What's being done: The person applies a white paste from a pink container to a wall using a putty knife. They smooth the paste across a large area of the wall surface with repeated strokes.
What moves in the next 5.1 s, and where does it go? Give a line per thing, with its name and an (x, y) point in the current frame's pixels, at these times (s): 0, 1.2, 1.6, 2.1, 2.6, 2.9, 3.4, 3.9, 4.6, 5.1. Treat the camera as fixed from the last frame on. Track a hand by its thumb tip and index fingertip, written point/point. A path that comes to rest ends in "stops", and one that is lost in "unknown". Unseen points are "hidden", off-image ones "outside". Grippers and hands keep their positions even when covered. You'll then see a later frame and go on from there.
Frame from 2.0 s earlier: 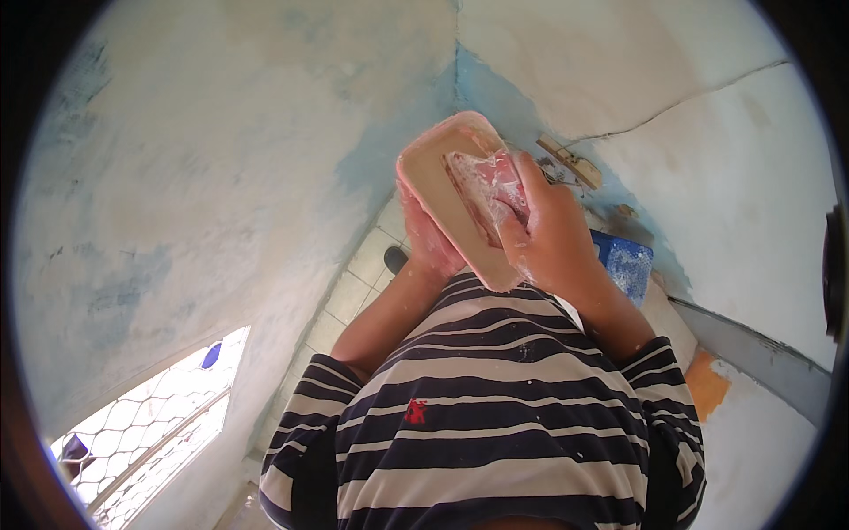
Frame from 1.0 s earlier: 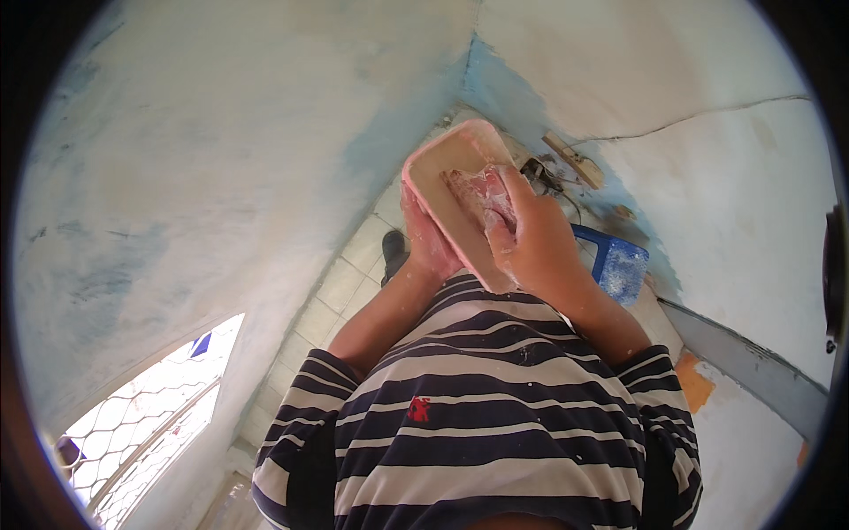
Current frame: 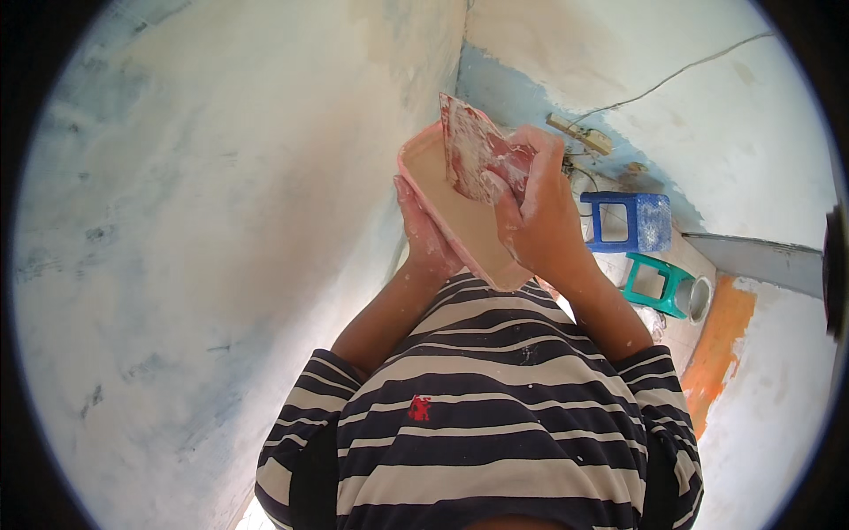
pink rectangular paste container: (468, 209) (668, 299) (677, 280) (656, 245) (634, 231) stops
red flat putty scraper: (483, 154) (710, 357) (731, 315) (699, 280) (657, 242) (645, 231) (630, 229) stops
left hand: (396, 168)/(454, 136) (660, 277)/(673, 277) (680, 265)/(677, 265) (654, 235)/(651, 225) (632, 232)/(623, 223) (630, 233)/(622, 225) (628, 226)/(622, 224) stops
right hand: (504, 184)/(515, 137) (707, 369)/(725, 358) (732, 326)/(741, 321) (702, 285)/(707, 279) (659, 245)/(663, 235) (645, 234)/(650, 224) (632, 233)/(633, 226) stops

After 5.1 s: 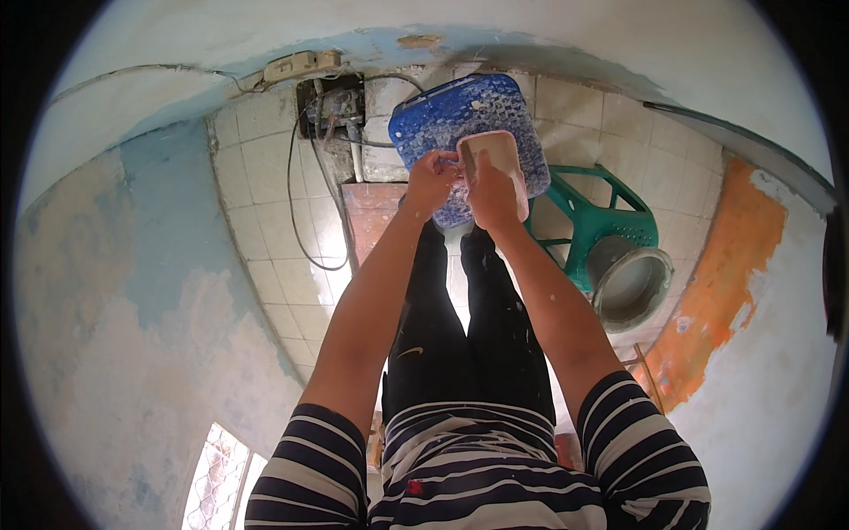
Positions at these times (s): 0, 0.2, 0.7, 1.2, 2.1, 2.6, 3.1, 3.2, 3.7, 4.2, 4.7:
red flat putty scraper: (472, 168) (487, 162) (480, 163) (485, 165) (512, 209) (511, 207) (515, 212) (511, 209) (512, 207) (493, 171) (501, 179)
left hand: (460, 165)/(458, 156) (461, 169)/(460, 160) (463, 167)/(461, 160) (465, 165)/(465, 160) (469, 165)/(467, 161) (479, 163)/(475, 160) (473, 166)/(469, 164) (472, 169)/(470, 168) (472, 170)/(474, 170) (474, 169)/(473, 160) (470, 173)/(469, 167)
right hand: (475, 182)/(480, 157) (482, 173)/(494, 152) (480, 173)/(485, 153) (480, 174)/(489, 149) (503, 191)/(505, 176) (489, 184)/(490, 173) (509, 191)/(512, 185) (503, 185)/(507, 181) (507, 185)/(505, 172) (489, 167)/(490, 151) (501, 173)/(500, 154)

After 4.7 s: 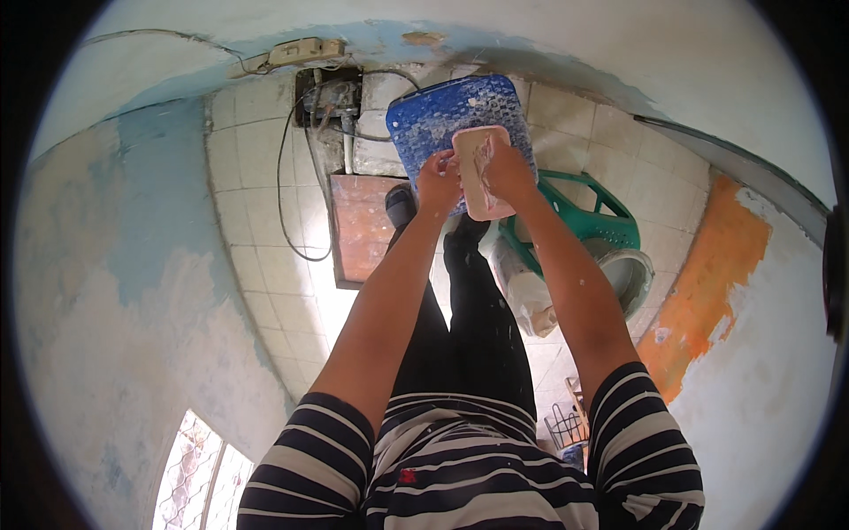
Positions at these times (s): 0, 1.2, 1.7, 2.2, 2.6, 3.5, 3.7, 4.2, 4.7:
pink rectangular paste container: (483, 172) (488, 171) (488, 174) (494, 188) (491, 188) (526, 386) (508, 484) outside (234, 528)
red flat putty scraper: (486, 168) (488, 164) (505, 186) (507, 182) (518, 184) (590, 393) outside outside outside
left hand: (455, 161)/(455, 156) (458, 157)/(456, 154) (460, 157)/(459, 157) (470, 159)/(468, 158) (458, 169)/(457, 165) (433, 348)/(537, 303) (366, 489)/(504, 451) outside (201, 513)/(184, 507)
right hand: (485, 162)/(486, 145) (488, 161)/(492, 141) (504, 178)/(507, 156) (508, 173)/(512, 154) (525, 187)/(530, 168) (615, 403)/(618, 369) outside outside outside

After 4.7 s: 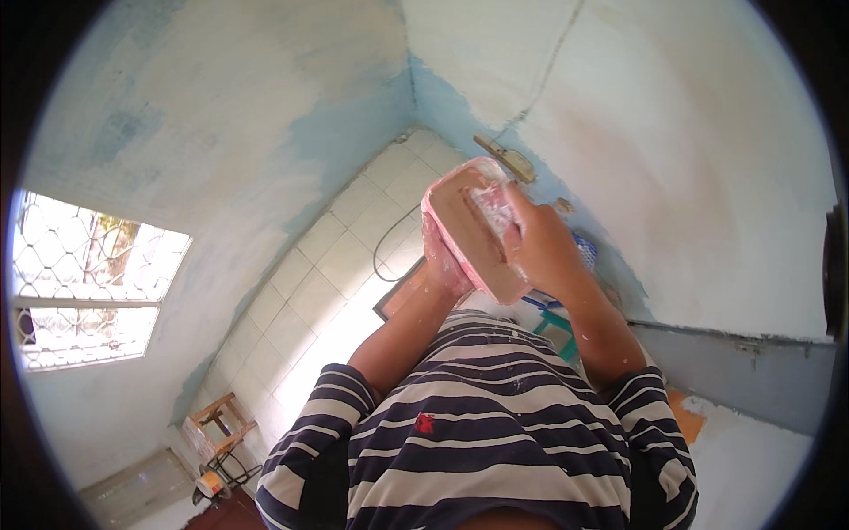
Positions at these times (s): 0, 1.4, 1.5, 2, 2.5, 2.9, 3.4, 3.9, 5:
pink rectangular paste container: (479, 231) (297, 107) (301, 100) (292, 88) (281, 96) (282, 101) (278, 96) (279, 97) (297, 109)
red flat putty scraper: (494, 215) (303, 54) (308, 53) (294, 56) (283, 65) (273, 72) (287, 77) (307, 83) (311, 96)
left hand: (423, 203)/(474, 179) (263, 118)/(291, 99) (266, 112)/(295, 95) (258, 92)/(294, 84) (254, 96)/(284, 88) (255, 98)/(287, 97) (252, 93)/(284, 90) (253, 90)/(290, 89) (272, 99)/(305, 96)
right hand: (511, 226)/(502, 190) (320, 51)/(311, 38) (323, 52)/(312, 39) (308, 56)/(307, 39) (289, 71)/(293, 53) (278, 79)/(282, 60) (292, 77)/(303, 60) (314, 80)/(321, 65) (316, 103)/(322, 84)

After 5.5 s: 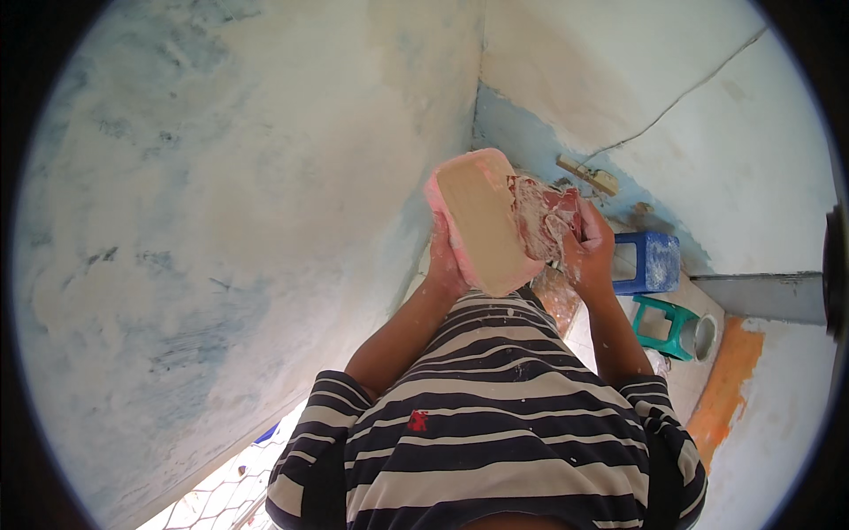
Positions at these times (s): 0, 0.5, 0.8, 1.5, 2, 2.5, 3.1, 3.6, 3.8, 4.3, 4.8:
pink rectangular paste container: (485, 220) (484, 221) (480, 218) (482, 227) (480, 226) (476, 216) (527, 177) (566, 193) (578, 221) (606, 330) (660, 413)
red flat putty scraper: (545, 220) (532, 196) (512, 187) (493, 220) (490, 216) (480, 221) (563, 149) (630, 162) (651, 211) (658, 345) (687, 438)
right hand: (565, 225)/(564, 195) (555, 216)/(559, 183) (535, 210)/(536, 179) (511, 230)/(489, 195) (507, 230)/(493, 190) (497, 227)/(479, 191) (581, 163)/(573, 131) (641, 169)/(643, 144) (658, 224)/(672, 197) (658, 359)/(676, 339) (688, 444)/(698, 434)

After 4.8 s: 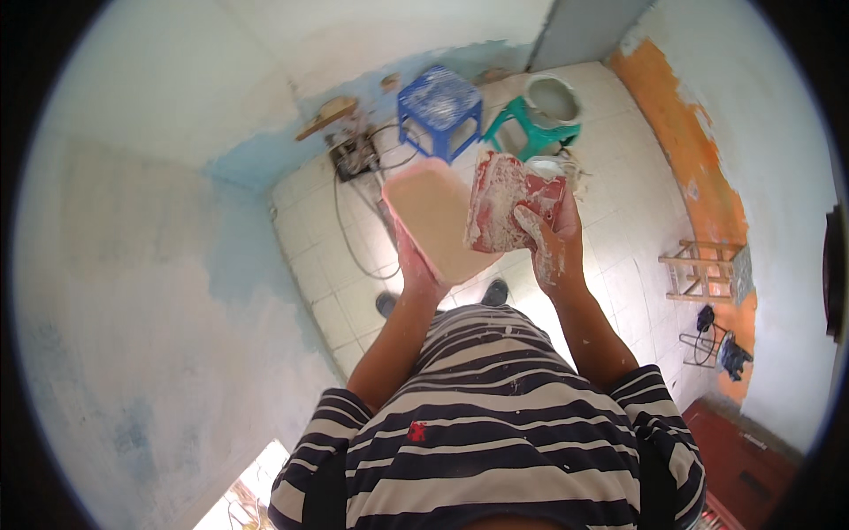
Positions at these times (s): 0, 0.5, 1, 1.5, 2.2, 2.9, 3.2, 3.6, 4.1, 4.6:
pink rectangular paste container: (440, 221) (549, 179) (551, 104) (537, 105) (530, 104) (588, 90) (572, 101) (567, 133) (581, 200) (524, 309)
red flat putty scraper: (513, 203) (641, 191) (652, 129) (640, 130) (636, 122) (628, 77) (607, 96) (612, 123) (614, 191) (560, 326)
left hand: (398, 208)/(435, 184) (526, 170)/(540, 159) (534, 96)/(539, 95) (531, 98)/(522, 98) (528, 97)/(516, 101) (567, 85)/(575, 74) (553, 106)/(563, 98) (554, 142)/(559, 127) (574, 219)/(570, 197) (520, 344)/(508, 307)
right hand: (523, 207)/(534, 178) (649, 200)/(652, 183) (663, 133)/(663, 127) (647, 131)/(645, 121) (642, 123)/(639, 115) (643, 86)/(635, 73) (613, 95)/(606, 77) (619, 125)/(610, 114) (621, 187)/(609, 180) (567, 314)/(549, 319)

